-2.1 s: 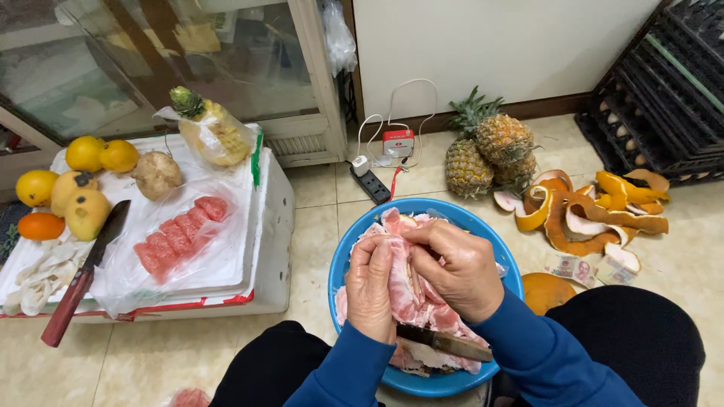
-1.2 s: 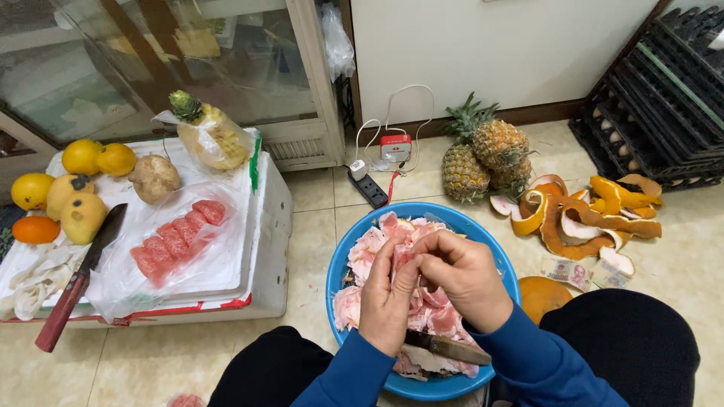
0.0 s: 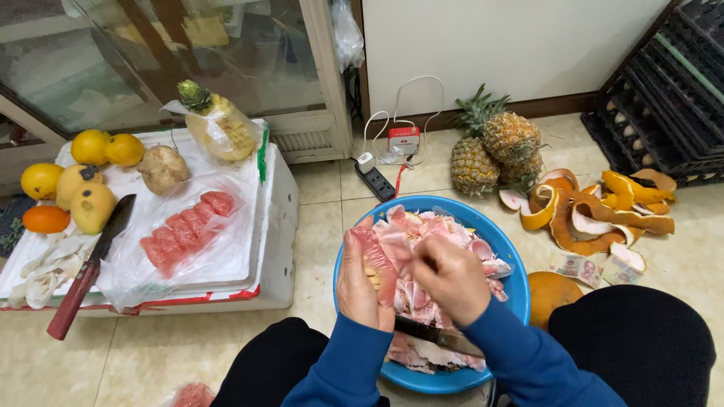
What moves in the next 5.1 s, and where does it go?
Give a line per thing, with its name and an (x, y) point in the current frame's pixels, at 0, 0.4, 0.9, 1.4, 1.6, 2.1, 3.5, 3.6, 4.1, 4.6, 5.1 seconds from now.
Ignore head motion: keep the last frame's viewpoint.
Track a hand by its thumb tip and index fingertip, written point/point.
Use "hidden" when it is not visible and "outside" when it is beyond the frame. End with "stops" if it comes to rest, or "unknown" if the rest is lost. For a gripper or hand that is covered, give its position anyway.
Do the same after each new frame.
pink pomelo segment: (378, 262) (381, 262) (386, 258) (394, 261) (391, 262) (336, 253) (389, 263) (390, 263) (393, 260) (398, 266) (399, 263)
left hand: (346, 239)/(370, 220) (374, 242)/(379, 222) (380, 244)/(375, 223) (393, 246)/(387, 225) (389, 248)/(382, 225) (312, 236)/(304, 214) (401, 258)/(390, 235) (403, 258)/(390, 234) (407, 260)/(397, 237) (399, 260)/(403, 242) (417, 270)/(409, 235)
right hand: (413, 261)/(419, 265) (416, 270)/(415, 252) (413, 267)/(413, 264) (438, 211)/(442, 206) (441, 211)/(439, 205) (421, 292)/(425, 277) (413, 244)/(416, 237) (414, 244)/(416, 235) (421, 242)/(419, 235) (426, 251)/(422, 243) (429, 253)/(424, 251)

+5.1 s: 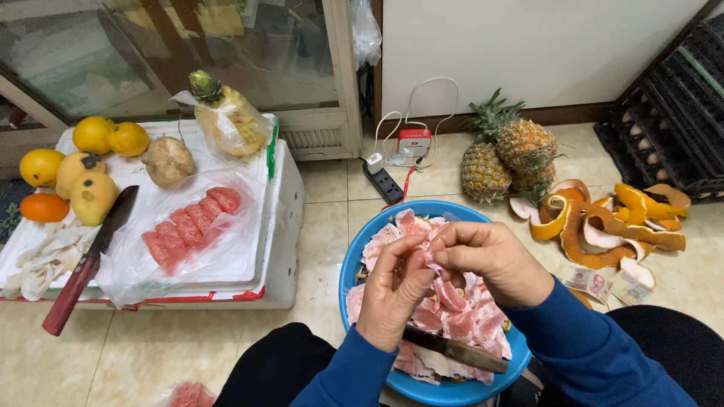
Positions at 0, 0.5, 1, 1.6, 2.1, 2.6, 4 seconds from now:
pink pomelo segment: (412, 267) (408, 267) (382, 260) (379, 263) (370, 260) (373, 265) (397, 270)
left hand: (432, 274)/(423, 239) (399, 256)/(407, 242) (353, 248)/(376, 215) (363, 247)/(361, 222) (351, 243)/(353, 223) (353, 239)/(360, 222) (386, 242)/(394, 234)
right hand: (443, 257)/(438, 255) (441, 248)/(435, 248) (403, 289)/(407, 281) (403, 284)/(404, 281) (397, 299)/(395, 297) (409, 271)/(406, 242) (414, 245)/(415, 243)

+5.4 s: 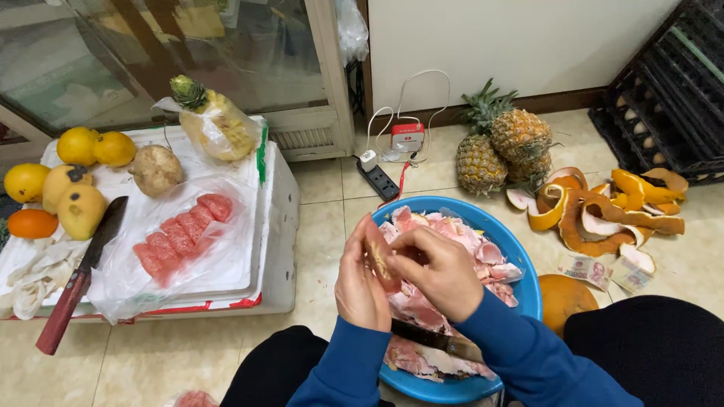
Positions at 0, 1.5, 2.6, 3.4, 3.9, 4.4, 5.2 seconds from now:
left hand: (353, 241)/(364, 214) (369, 243)/(364, 224) stops
right hand: (388, 266)/(391, 251) (400, 250)/(402, 237) (390, 266)/(392, 251) (394, 262)/(389, 261) (399, 263)/(393, 260) (399, 274)/(400, 265) (396, 274)/(392, 272)

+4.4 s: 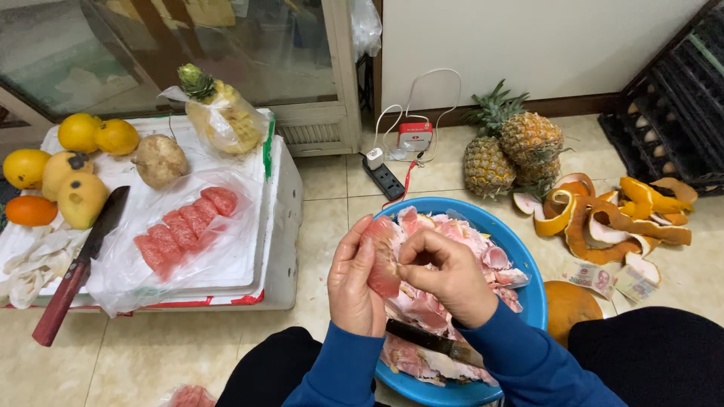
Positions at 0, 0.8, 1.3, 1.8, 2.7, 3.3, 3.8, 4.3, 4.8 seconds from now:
left hand: (367, 246)/(368, 221) (370, 248)/(373, 223) (371, 248)/(374, 224) (368, 248)/(374, 224) (367, 248)/(369, 224) (367, 249)/(371, 226) (369, 248)/(373, 226) (375, 253)/(379, 233) (367, 250)/(371, 231)
right hand: (404, 275)/(405, 267) (401, 276)/(397, 273) (400, 282)/(396, 275) (403, 277)/(398, 268) (400, 288)/(399, 283) (398, 289)/(395, 286) stops

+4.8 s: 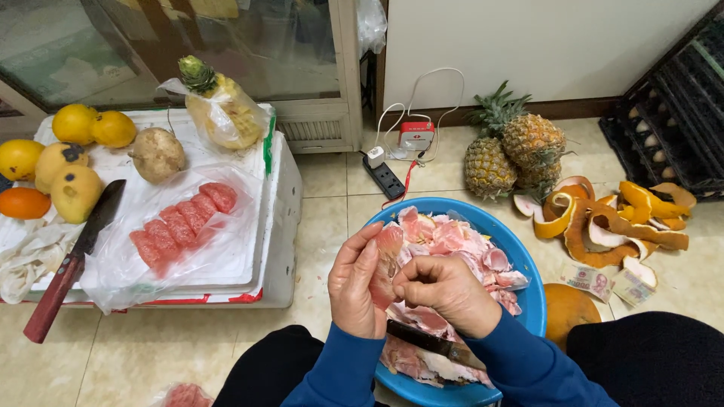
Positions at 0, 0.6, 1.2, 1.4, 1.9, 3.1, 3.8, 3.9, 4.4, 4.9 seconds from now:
pink pomelo segment: (386, 265) (383, 265) (384, 266) (383, 266) (370, 266) (363, 271) (376, 269) (372, 269) (359, 272) (348, 272)
small knife with brown handle: (446, 347) (446, 347) (446, 347) (446, 347) (446, 347) (446, 347) (435, 349) (435, 349) (445, 344) (407, 348)
left hand: (371, 248)/(376, 229) (368, 246)/(374, 225) (371, 246)/(377, 227) (368, 245)/(373, 224) (348, 240)/(355, 220) (344, 246)/(356, 227) (351, 241)/(368, 229) (347, 244)/(364, 229) (324, 240)/(351, 220) (317, 239)/(342, 229)
right hand: (404, 292)/(399, 291) (402, 292)/(400, 286) (405, 296)/(398, 288) (403, 296)/(400, 286) (430, 285)/(428, 280) (437, 332)/(410, 315) (453, 358)/(427, 325) (455, 356)/(428, 324) (459, 354)/(443, 299) (429, 361)/(415, 288)

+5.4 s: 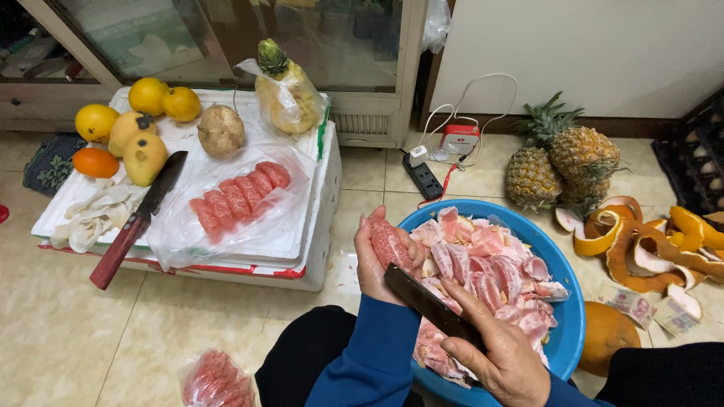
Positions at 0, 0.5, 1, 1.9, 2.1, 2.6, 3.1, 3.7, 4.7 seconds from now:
pink pomelo segment: (389, 249) (400, 246) (405, 243) (409, 247) (410, 246) (417, 263) (407, 260) (413, 258) (257, 142)
small knife with brown handle: (455, 324) (442, 301) (434, 285) (436, 293) (433, 284) (542, 237) (464, 359) (451, 374) hidden
left hand: (363, 222)/(382, 209) (373, 238)/(383, 210) (381, 238)/(393, 213) (376, 244)/(390, 214) (380, 245)/(396, 213) (394, 230)/(406, 206) (382, 224)/(413, 203) (398, 238)/(404, 220) (178, 231)/(132, 225)
right hand: (445, 346)/(447, 285) (428, 330)/(432, 270) (436, 319)/(426, 267) (432, 326)/(434, 262) (436, 322)/(433, 266) (545, 251)/(530, 211) (472, 380)/(452, 333) (454, 275)/(440, 224) (262, 146)/(259, 117)

